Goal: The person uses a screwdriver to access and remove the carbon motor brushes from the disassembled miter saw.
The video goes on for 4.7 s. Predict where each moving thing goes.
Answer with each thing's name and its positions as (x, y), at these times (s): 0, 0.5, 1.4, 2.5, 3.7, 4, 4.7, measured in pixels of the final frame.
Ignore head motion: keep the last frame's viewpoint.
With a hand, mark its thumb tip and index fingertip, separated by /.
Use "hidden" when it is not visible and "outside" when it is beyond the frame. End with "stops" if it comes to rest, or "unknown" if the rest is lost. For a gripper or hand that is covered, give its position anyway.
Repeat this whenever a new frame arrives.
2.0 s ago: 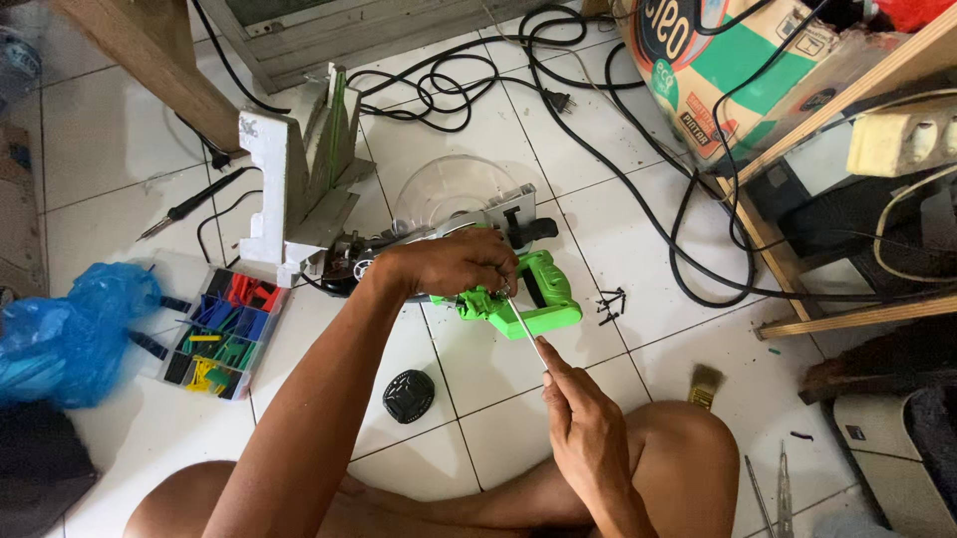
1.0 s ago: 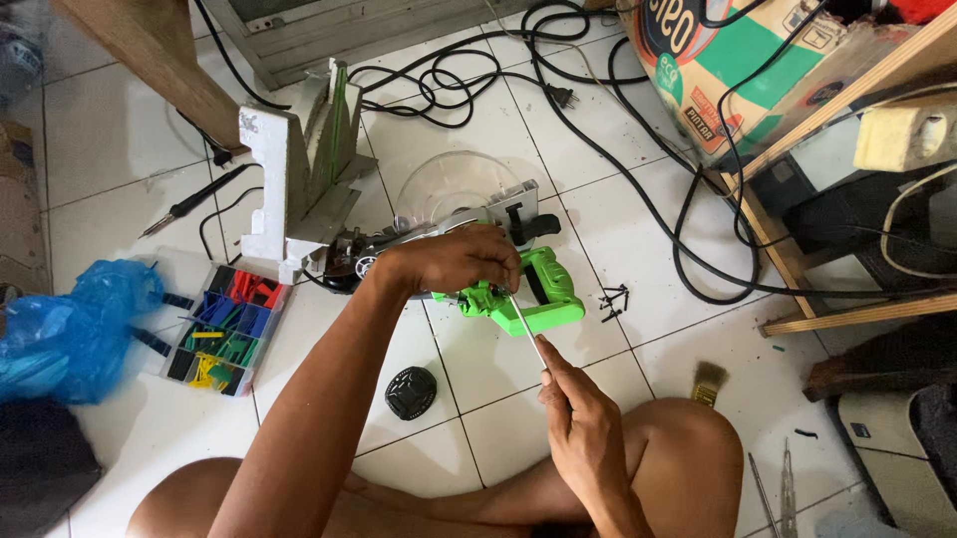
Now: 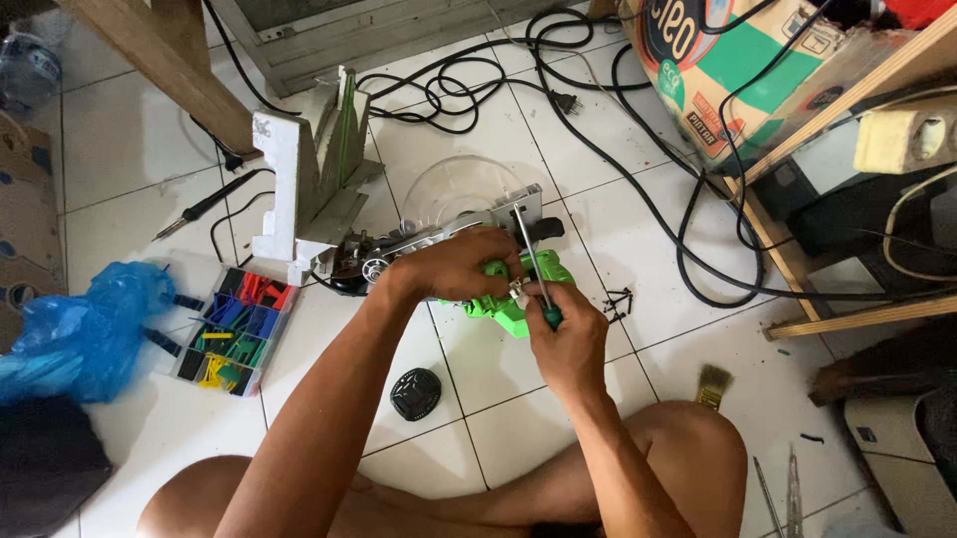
green-handled screwdriver: (538, 275) (541, 281) (560, 278) (565, 294) (564, 295) (567, 294) (597, 376)
left hand: (507, 289)/(509, 282) (516, 286)/(510, 279) (514, 279)/(509, 277) (514, 297)/(511, 284) (513, 314)/(510, 286) stops
right hand: (532, 297)/(527, 291) (525, 298)/(525, 291) (536, 299)/(533, 290) (529, 301)/(531, 289) (527, 295)/(527, 288) (529, 294)/(532, 286) (582, 363)/(607, 357)

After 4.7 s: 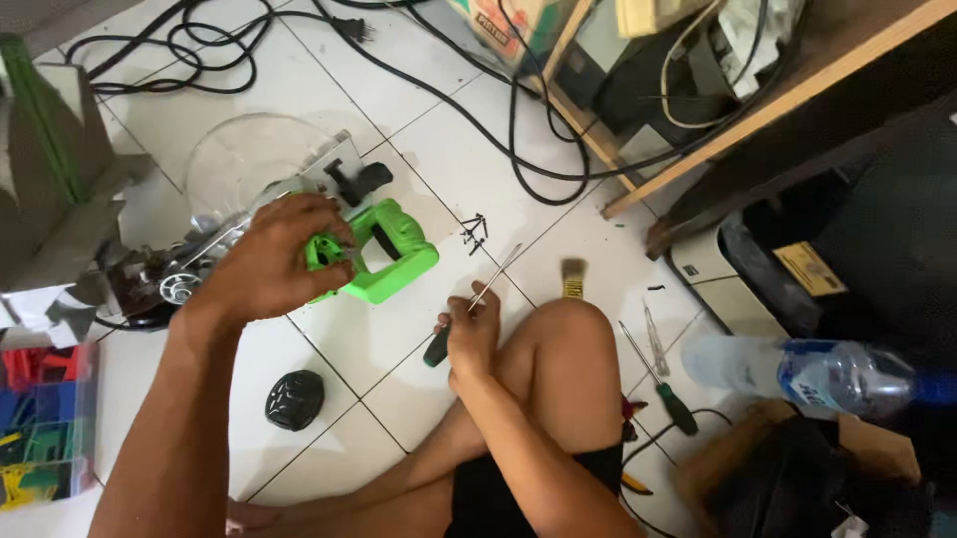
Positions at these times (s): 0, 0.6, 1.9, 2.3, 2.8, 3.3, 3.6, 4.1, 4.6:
green-handled screwdriver: (471, 308) (421, 301) stops
clear tester screwdriver: (655, 338) hidden (396, 316) (395, 315) (390, 310) (390, 318) (389, 322) (392, 314) (392, 308)
left hand: (353, 276)/(350, 240) (358, 258)/(351, 248) (343, 245)/(355, 252) (343, 244)/(357, 247) (343, 248)/(348, 249) (340, 246)/(358, 256) (340, 246)/(358, 257) (339, 254)/(351, 244) (354, 270)/(341, 238)
right hand: (453, 302)/(476, 287) (561, 294)/(570, 278) (385, 312)/(372, 293) (384, 310)/(369, 292) (381, 303)/(362, 291) (380, 316)/(365, 295) (379, 315)/(363, 295) (379, 309)/(365, 289) (377, 303)/(363, 284)

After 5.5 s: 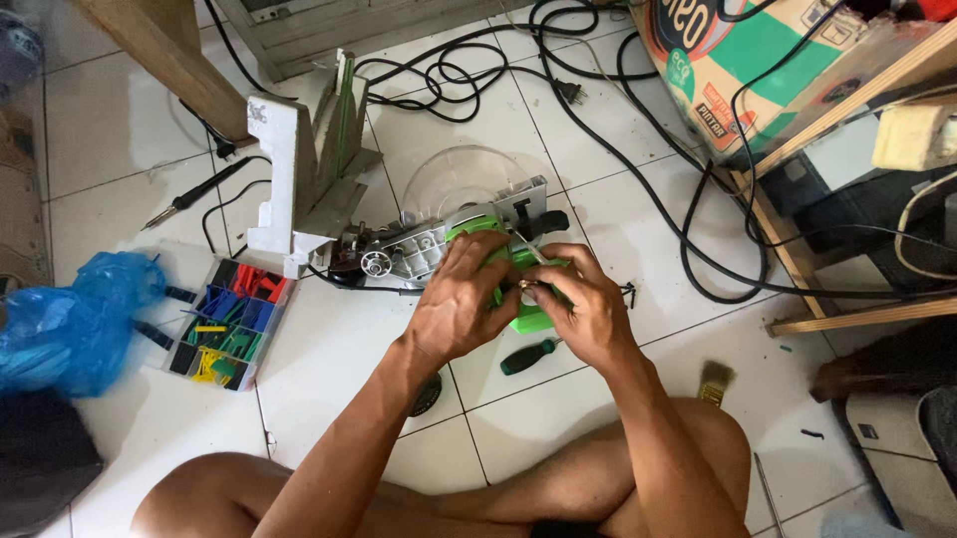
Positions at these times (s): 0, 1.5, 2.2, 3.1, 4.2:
clear tester screwdriver: (538, 257) (678, 281) (668, 294) (521, 295) (448, 264)
carbon brush with metal holder: (525, 284) (652, 276) hidden hidden hidden
left hand: (520, 287)/(512, 281) (449, 331)/(435, 299) (460, 324)/(444, 304) (448, 307)/(444, 297) (434, 304)/(425, 297)
right hand: (532, 287)/(525, 277) (656, 282)/(660, 275) (649, 310)/(659, 308) (510, 327)/(494, 316) (437, 295)/(435, 294)

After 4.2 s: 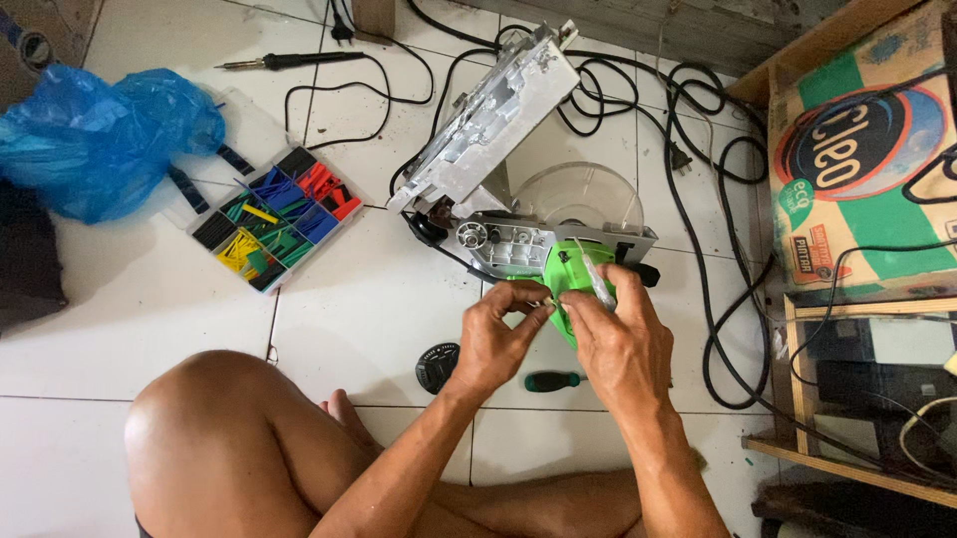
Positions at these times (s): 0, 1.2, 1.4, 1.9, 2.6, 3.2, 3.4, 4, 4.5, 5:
clear tester screwdriver: (597, 279) (629, 433) (634, 441) (643, 429) (644, 426) (634, 408) (632, 407) (608, 413) (667, 453) (695, 393)
carbon brush with metal holder: (550, 303) (611, 436) (620, 430) (616, 423) (619, 423) (616, 426) (614, 426) (596, 425) (637, 426) (671, 383)
left hand: (551, 306)/(547, 296) (624, 444)/(622, 404) (621, 440)/(626, 400) (616, 431)/(629, 394) (609, 426)/(635, 398) (614, 434)/(631, 419) (612, 433)/(632, 426) (611, 435)/(620, 418) (606, 443)/(623, 411) (561, 368)/(559, 354)
right hand: (569, 302)/(568, 301) (618, 448)/(622, 430) (621, 448)/(627, 416) (630, 440)/(627, 422) (641, 436)/(633, 421) (626, 432)/(620, 415) (626, 434)/(619, 416) (606, 426)/(594, 419) (647, 422)/(646, 418) (681, 392)/(679, 388)

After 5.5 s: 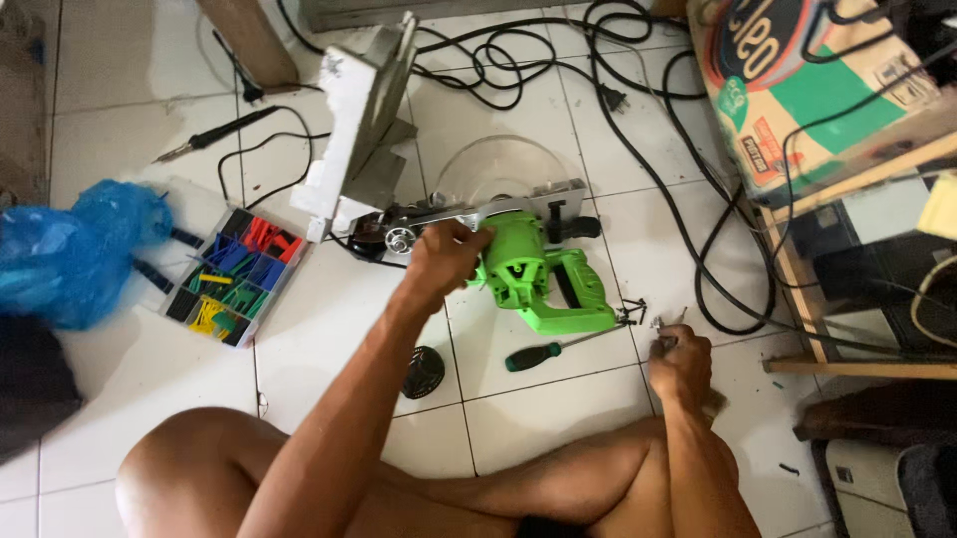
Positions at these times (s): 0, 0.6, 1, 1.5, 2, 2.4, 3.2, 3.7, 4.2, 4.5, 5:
green-handled screwdriver: (564, 345) (564, 345) (564, 345) (564, 345) (564, 345) (564, 345) (569, 394) (579, 399) (494, 314) (488, 310) (493, 304)
left hand: (491, 233)/(479, 249) (488, 226)/(480, 245) (489, 224)/(478, 253) (483, 221)/(479, 251) (476, 224)/(474, 251) (478, 230)/(473, 252) (486, 238)/(474, 246) (473, 246)/(478, 236) (463, 250)/(467, 238) stops
right hand: (658, 346)/(661, 338) (653, 343)/(671, 335) (643, 331)/(663, 315) (643, 329)/(661, 315) (643, 328)/(662, 313) (614, 335)/(623, 324) (531, 418)/(545, 414) (582, 456)/(579, 422) (472, 347)/(469, 320) (469, 347)/(452, 317) (489, 360)/(450, 345)

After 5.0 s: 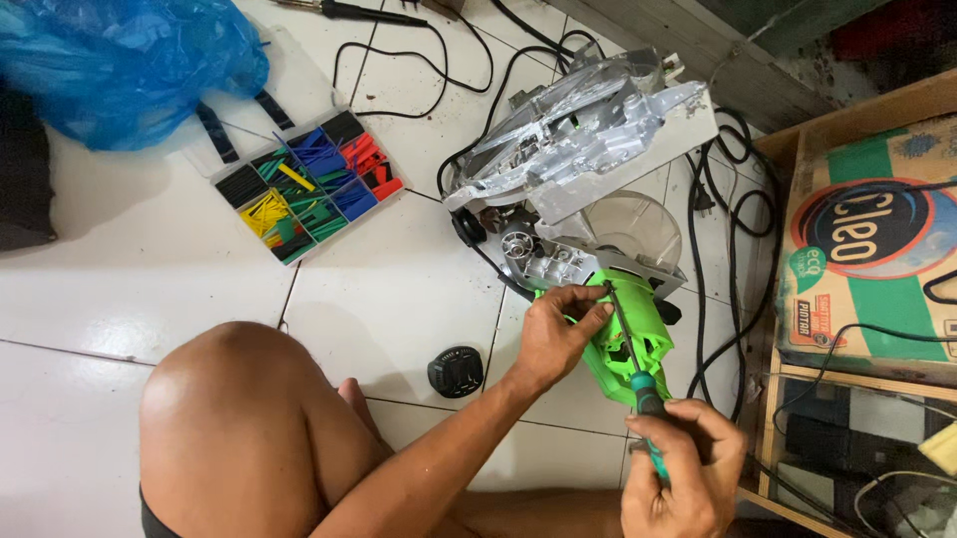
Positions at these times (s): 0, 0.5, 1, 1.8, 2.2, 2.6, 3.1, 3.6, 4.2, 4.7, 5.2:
green-handled screwdriver: (640, 380) (639, 383) (662, 377) (653, 382) (654, 383) (654, 383) (662, 381) (659, 381) (668, 383) (677, 381) (666, 373)
left hand: (609, 308)/(607, 294) (616, 318)/(603, 350) (655, 368)/(685, 374) (661, 389)/(668, 376) (658, 383)/(671, 374) (661, 383)/(667, 381) (660, 391)/(673, 371) (648, 381)/(672, 361) (645, 361)/(650, 369) (609, 290)/(614, 286) (600, 289)/(616, 282)
right hand: (654, 446)/(631, 419) (664, 433)/(621, 439) (672, 446)/(743, 428) (685, 448)/(647, 435) (676, 442)/(671, 430) (696, 452)/(665, 431) (652, 449)/(732, 431) (647, 423)/(704, 425) (683, 439)/(717, 431) (702, 433)/(679, 429) (683, 430)/(669, 434)

